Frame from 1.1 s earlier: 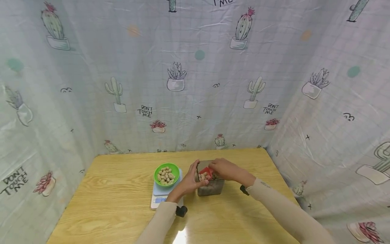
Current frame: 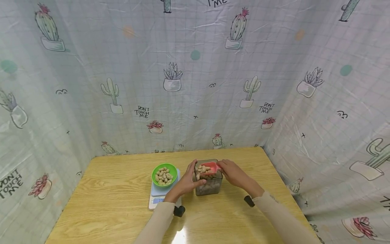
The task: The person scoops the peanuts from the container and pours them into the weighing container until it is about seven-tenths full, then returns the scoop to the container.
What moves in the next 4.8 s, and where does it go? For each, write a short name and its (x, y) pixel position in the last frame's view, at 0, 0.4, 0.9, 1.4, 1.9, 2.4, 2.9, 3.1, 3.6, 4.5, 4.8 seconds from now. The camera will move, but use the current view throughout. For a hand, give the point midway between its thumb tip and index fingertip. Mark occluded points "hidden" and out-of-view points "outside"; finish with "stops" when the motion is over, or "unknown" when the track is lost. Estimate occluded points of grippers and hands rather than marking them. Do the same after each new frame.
red plastic scoop: (208, 167) (210, 165) (211, 161) (206, 154) (193, 154) (183, 159) (176, 168) (175, 169) (174, 168) (178, 163) (182, 162)
scoopful of peanuts: (203, 169) (204, 166) (205, 162) (200, 155) (187, 155) (177, 160) (171, 169) (169, 172) (168, 173) hidden hidden
right hand: (216, 168) (217, 167) (219, 162) (213, 156) (201, 155) (190, 159) (182, 167) (181, 168) (179, 165) (186, 161) (191, 161)

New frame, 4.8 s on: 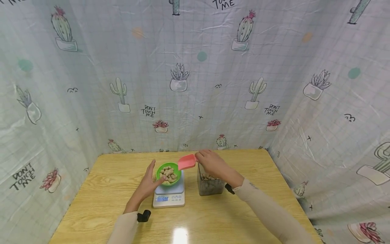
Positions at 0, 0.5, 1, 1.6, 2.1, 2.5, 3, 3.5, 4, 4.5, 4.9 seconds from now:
red plastic scoop: (187, 161) (203, 156) (212, 161) (214, 170) (215, 170) (214, 172) (212, 170) (212, 172) (208, 174) (209, 170) (210, 170)
left hand: (158, 168) (168, 162) (196, 167) (204, 169) stops
right hand: (195, 160) (212, 158) (221, 161) (221, 166) (219, 167) (217, 168) (216, 166) (215, 169) (211, 173) (215, 171) (217, 170)

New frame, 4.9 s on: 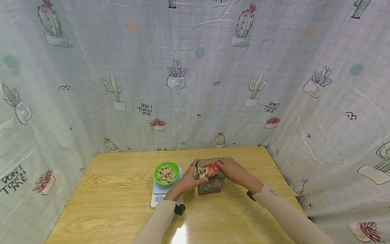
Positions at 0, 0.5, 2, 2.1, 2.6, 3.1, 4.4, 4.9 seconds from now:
red plastic scoop: (209, 169) (210, 170) (213, 159) (212, 157) (201, 153) (186, 157) (177, 162) (188, 158)
scoopful of peanuts: (204, 171) (208, 172) (211, 159) (210, 158) (198, 154) (184, 158) hidden hidden
left hand: (202, 169) (202, 169) (195, 164) (192, 163) (176, 161) (161, 165) (161, 174) (157, 170)
right hand: (216, 170) (218, 170) (221, 160) (220, 158) (209, 154) (194, 158) (182, 157) (195, 157)

